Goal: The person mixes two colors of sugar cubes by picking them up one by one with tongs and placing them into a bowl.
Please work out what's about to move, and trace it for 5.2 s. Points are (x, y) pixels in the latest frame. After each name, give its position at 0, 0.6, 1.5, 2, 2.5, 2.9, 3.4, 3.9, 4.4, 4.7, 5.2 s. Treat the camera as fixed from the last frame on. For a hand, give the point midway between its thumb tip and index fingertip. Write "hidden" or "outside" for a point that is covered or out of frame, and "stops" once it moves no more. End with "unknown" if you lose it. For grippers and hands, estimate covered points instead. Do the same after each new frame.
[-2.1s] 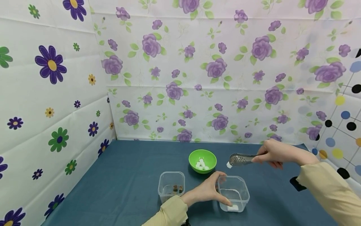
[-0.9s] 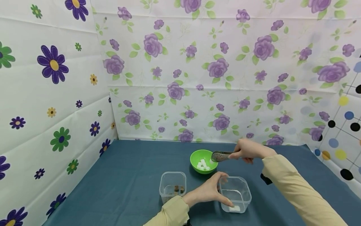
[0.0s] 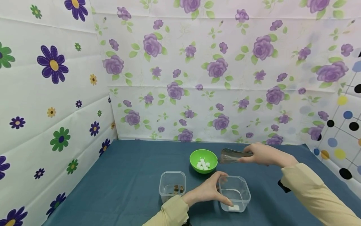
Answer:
metal tongs: (239, 156) (248, 163) (243, 182) (242, 185) (241, 188) (241, 187) (241, 186) (242, 187) (247, 183) (251, 181) (254, 172)
white sugar cube: (231, 208) (231, 208) (231, 208) (231, 208) (231, 208) (231, 208) (231, 202) (231, 196) (232, 191) (234, 189) (234, 180)
right hand: (236, 156) (247, 163) (245, 182) (246, 185) (245, 190) (243, 190) (243, 190) (245, 188) (251, 184) (255, 183) (257, 174)

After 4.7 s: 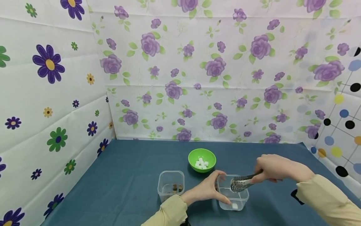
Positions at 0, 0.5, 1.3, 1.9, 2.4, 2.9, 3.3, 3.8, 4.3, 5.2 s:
metal tongs: (249, 180) (252, 171) (236, 153) (226, 154) (225, 155) (230, 153) (238, 153) (247, 166) (241, 181) (243, 187)
white sugar cube: (232, 188) (232, 179) (218, 160) (212, 161) (206, 165) stops
right hand: (253, 181) (255, 173) (238, 156) (229, 156) (227, 157) (233, 157) (241, 158) (250, 168) (244, 180) (240, 186)

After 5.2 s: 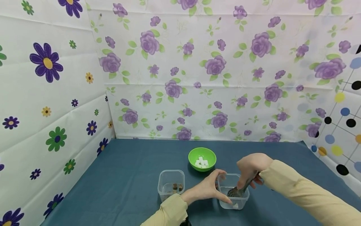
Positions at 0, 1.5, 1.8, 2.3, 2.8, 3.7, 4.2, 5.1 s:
metal tongs: (244, 186) (246, 177) (250, 176) (253, 169) (246, 155) (223, 153) (224, 153) (233, 151)
white sugar cube: (236, 205) (231, 187) (233, 188) (234, 179) (228, 162) (209, 160) (209, 164) (209, 164)
right hand: (241, 185) (249, 178) (253, 177) (256, 170) (249, 157) (224, 156) (225, 157) (230, 155)

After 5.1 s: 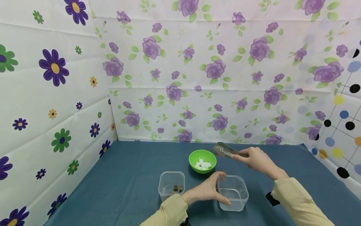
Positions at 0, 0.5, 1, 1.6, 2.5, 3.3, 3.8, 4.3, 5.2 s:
metal tongs: (232, 153) (234, 155) (234, 157) (232, 155) (213, 162) (194, 170) (190, 173) stops
left hand: (224, 183) (224, 183) (222, 181) (209, 172) (171, 165) (165, 175) (167, 179) stops
right hand: (230, 157) (229, 157) (228, 158) (228, 155) (209, 164) (194, 174) (190, 177) stops

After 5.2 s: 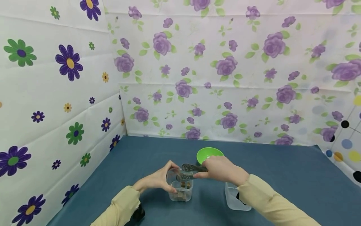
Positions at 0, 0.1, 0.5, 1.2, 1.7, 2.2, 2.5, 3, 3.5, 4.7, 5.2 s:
metal tongs: (196, 171) (196, 172) (196, 172) (188, 177) (187, 178) (192, 174) (194, 172) (211, 155) (224, 156) (207, 160) (195, 169)
brown sugar cube: (183, 185) (183, 185) (183, 185) (183, 185) (181, 183) (179, 182) (179, 179) (196, 159) (210, 161) (213, 166) (213, 166)
right hand: (200, 175) (200, 175) (198, 175) (191, 175) (189, 175) (194, 175) (199, 173) (214, 161) (226, 161) (212, 163) (201, 170)

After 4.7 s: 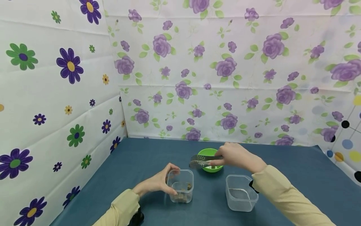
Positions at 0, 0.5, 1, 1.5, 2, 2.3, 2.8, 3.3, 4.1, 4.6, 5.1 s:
metal tongs: (208, 161) (196, 170) (192, 174) (190, 178) (188, 181) (189, 179) (193, 172) (209, 157) (223, 155) (222, 155) (209, 158)
brown sugar cube: (188, 188) (188, 188) (188, 188) hidden hidden hidden (180, 182) (194, 164) (210, 160) (209, 162) hidden
right hand: (212, 164) (201, 171) (195, 176) (192, 177) (191, 179) (192, 178) (197, 173) (213, 159) (224, 158) (224, 159) (214, 160)

